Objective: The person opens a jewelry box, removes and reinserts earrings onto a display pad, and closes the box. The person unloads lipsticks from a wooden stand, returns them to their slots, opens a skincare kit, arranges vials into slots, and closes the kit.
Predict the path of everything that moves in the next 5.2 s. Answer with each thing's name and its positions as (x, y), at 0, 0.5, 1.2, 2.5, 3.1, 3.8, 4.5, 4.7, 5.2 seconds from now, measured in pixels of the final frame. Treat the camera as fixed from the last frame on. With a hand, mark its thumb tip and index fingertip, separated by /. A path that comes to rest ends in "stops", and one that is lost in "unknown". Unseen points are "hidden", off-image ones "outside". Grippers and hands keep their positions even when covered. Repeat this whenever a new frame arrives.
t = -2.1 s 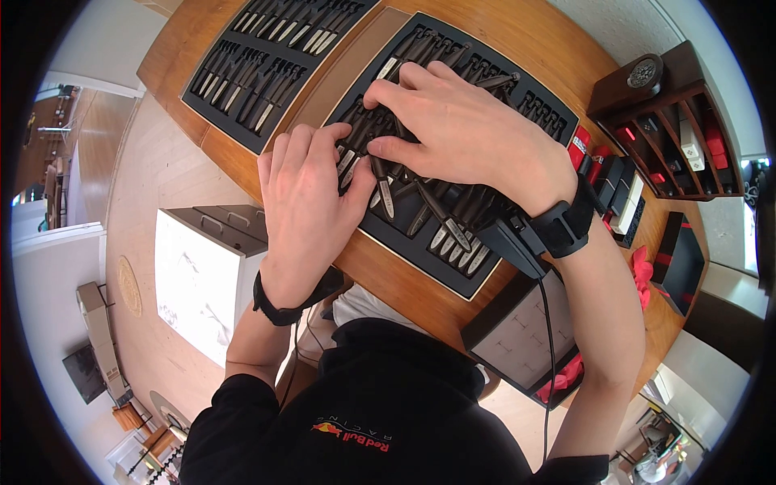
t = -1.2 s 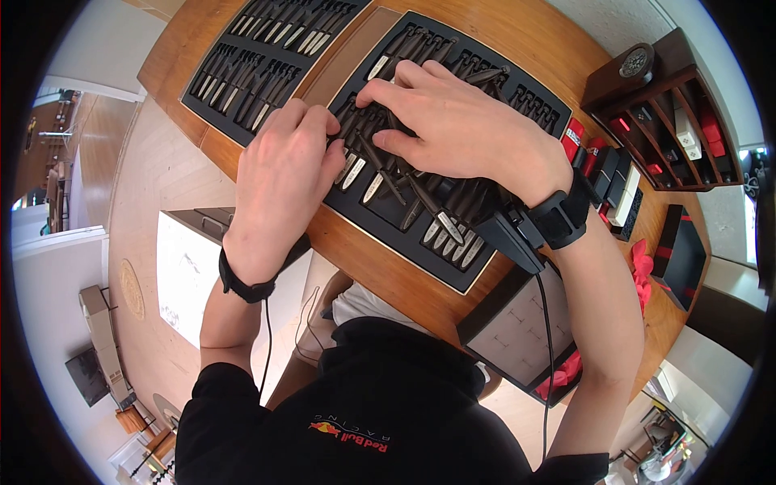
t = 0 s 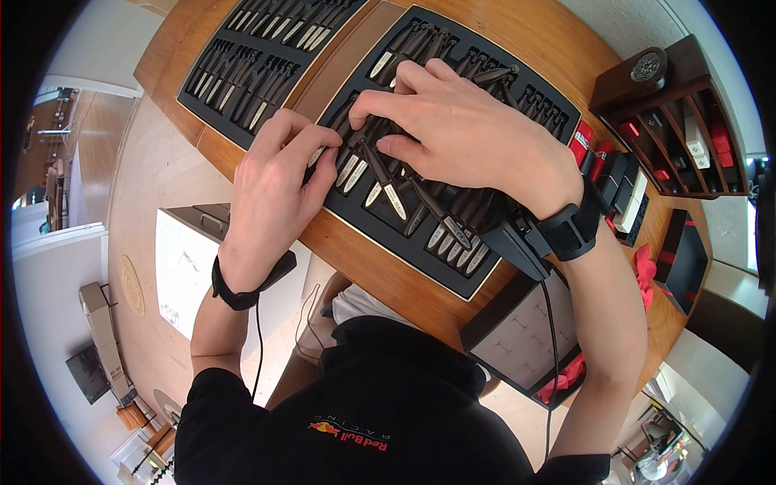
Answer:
dark skincare vial with silver label: (355, 155) (357, 143) (353, 151) (352, 141) (351, 145) (351, 145) (354, 141) (349, 135) (343, 137)
left hand: (327, 156)/(330, 144) (343, 168)/(331, 155) (348, 172)/(327, 164) (332, 159)/(329, 130) (325, 178)/(324, 135) (325, 168)/(319, 139) (324, 137)/(325, 112) (321, 137)/(324, 114) (317, 124)/(325, 106)
right hand: (388, 137)/(370, 116) (396, 138)/(376, 111) (398, 138)/(376, 115) (395, 136)/(363, 101) (393, 140)/(360, 96) (394, 139)/(355, 102) (394, 138)/(356, 94) (395, 141)/(358, 92) (395, 141)/(371, 84)

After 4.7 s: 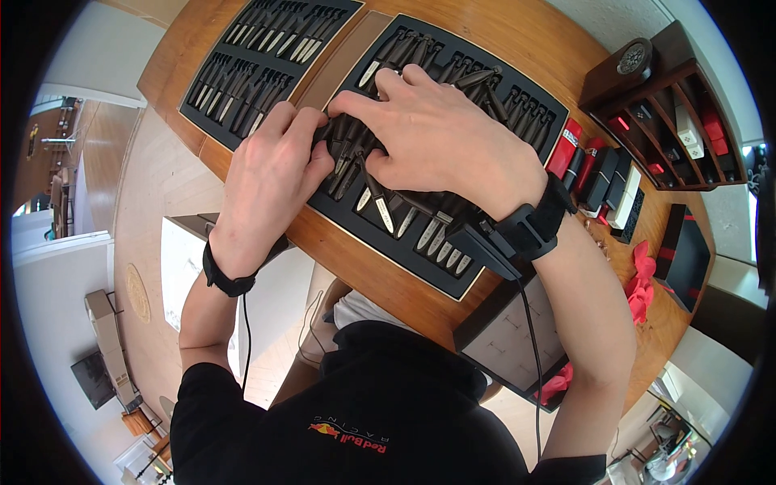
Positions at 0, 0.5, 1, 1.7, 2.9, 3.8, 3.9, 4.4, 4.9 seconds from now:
left hand: (314, 145)/(316, 123) (309, 133)/(316, 115) (346, 85)/(363, 67) (367, 91)/(370, 64) (413, 192)/(418, 134) (461, 316)/(478, 289) (528, 322)/(551, 295) (566, 308)/(560, 281) (565, 305)/(569, 283)
right hand: (384, 146)/(347, 101) (384, 147)/(359, 93) (385, 151)/(381, 90) (426, 71)/(402, 46) (546, 123)/(508, 83) (595, 344)/(601, 327) (599, 338)/(602, 323) (614, 273)/(614, 262) (612, 286)/(617, 277)

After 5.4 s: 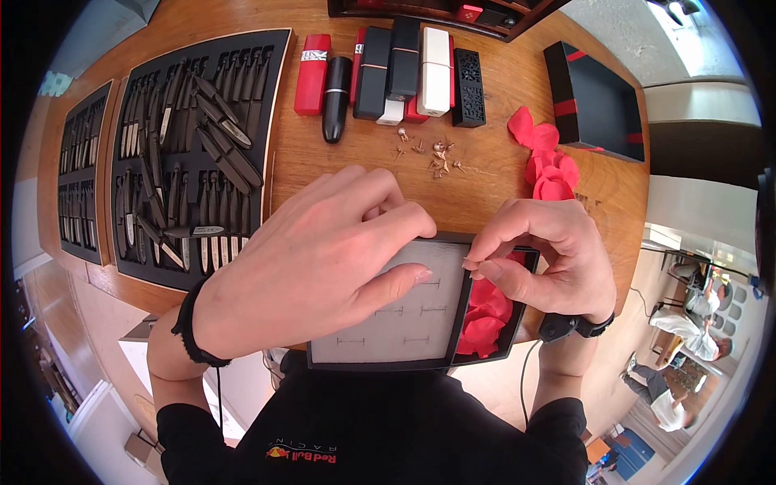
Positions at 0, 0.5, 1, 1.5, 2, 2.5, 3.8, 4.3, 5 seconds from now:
round gold pearl stud earring: (469, 266) (454, 294) (430, 331) (427, 325) stops
pearl stud earring: (457, 164) (457, 164) (457, 164) (457, 164) (457, 164) (457, 164) (457, 164) (457, 174) (440, 289)
left hand: (407, 276)/(418, 233) (390, 228)/(404, 216) (384, 219)/(396, 203) (381, 222)/(393, 204) (377, 222)/(392, 204) (375, 223)/(388, 203) (372, 233)/(394, 214) (376, 232)/(395, 214) (366, 233)/(390, 215)
right hand: (483, 268)/(476, 252) (457, 312)/(464, 288) (452, 342)/(441, 327) (457, 341)/(445, 327) (465, 336)/(453, 320) (457, 332)/(449, 317) (497, 189)/(486, 162) (474, 175)/(470, 163) (453, 299)/(451, 280)

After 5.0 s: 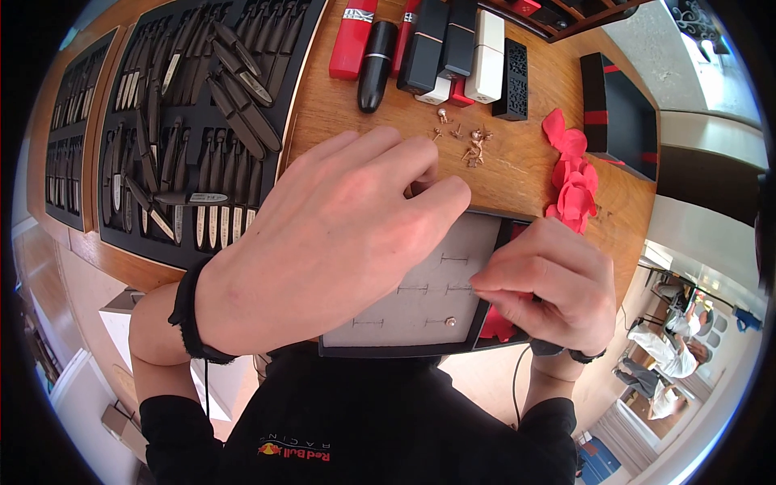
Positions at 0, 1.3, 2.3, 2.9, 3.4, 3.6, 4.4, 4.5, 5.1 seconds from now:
pearl stud earring: (472, 286) (446, 290) stops
white flower-shaped gold stud earring: (472, 161) (472, 161) (472, 161) (472, 161) (472, 161) (470, 164) (496, 270) (485, 286) (465, 300)
right hand: (480, 297)/(484, 278) (465, 301)/(465, 285) (465, 303)/(460, 286) (486, 298)/(489, 278) (505, 176)/(491, 157) (499, 175)/(484, 161) (515, 274)/(504, 260) (498, 290)/(491, 274) (479, 311)/(480, 295)

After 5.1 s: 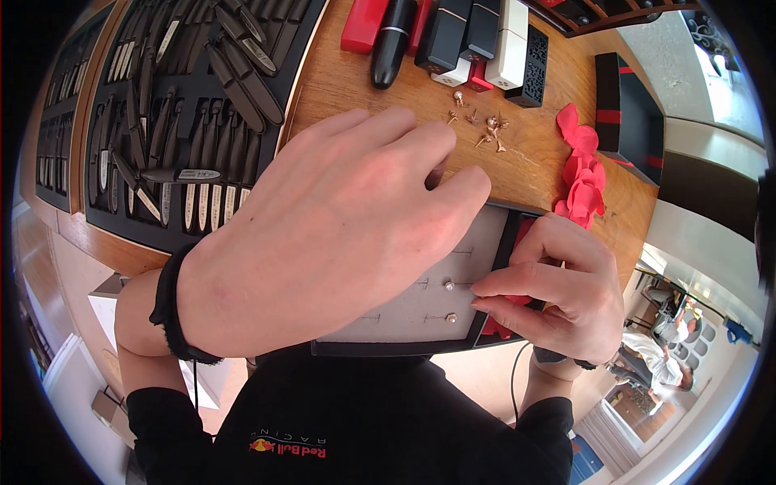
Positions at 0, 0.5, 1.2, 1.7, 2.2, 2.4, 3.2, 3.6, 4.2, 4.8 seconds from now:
white flower-shaped gold stud earring: (473, 295) (469, 289) (461, 289) (472, 284) (488, 285) (499, 308) (500, 306) (494, 295) (475, 288) (475, 288)
right hand: (486, 307)/(490, 290) (484, 305)/(481, 282) (480, 299)/(482, 284) (486, 295)/(491, 282) (493, 295)/(498, 282) (490, 311)/(501, 297) (494, 311)/(506, 292) (491, 306)/(500, 293) (496, 305)/(492, 292) (500, 302)/(503, 285)

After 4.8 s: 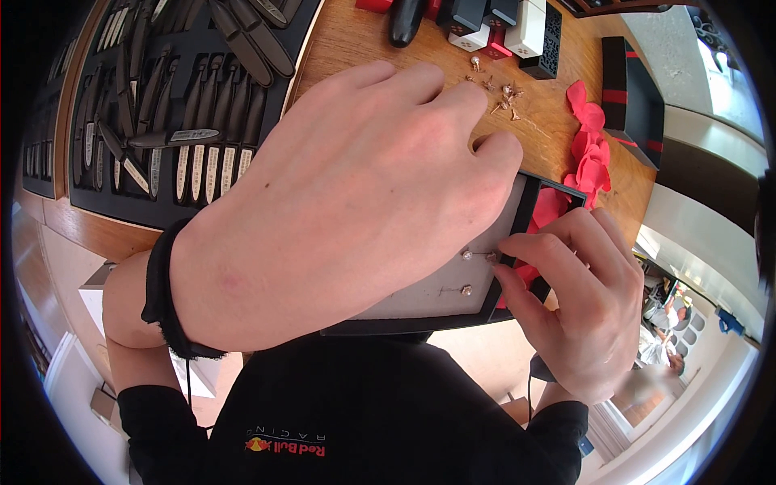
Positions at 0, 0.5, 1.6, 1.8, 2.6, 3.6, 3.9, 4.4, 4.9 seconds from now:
white flower-shaped gold stud earring: (492, 257) (490, 256) (496, 231) (487, 227) (489, 224) stops
right hand: (514, 273)/(521, 254) (515, 280)/(518, 263) (517, 244)/(520, 225) (507, 238)/(516, 221) (503, 239)/(510, 221) (505, 239)/(518, 215) (505, 238)/(515, 217) (510, 239)/(516, 222) (571, 147)/(566, 129)

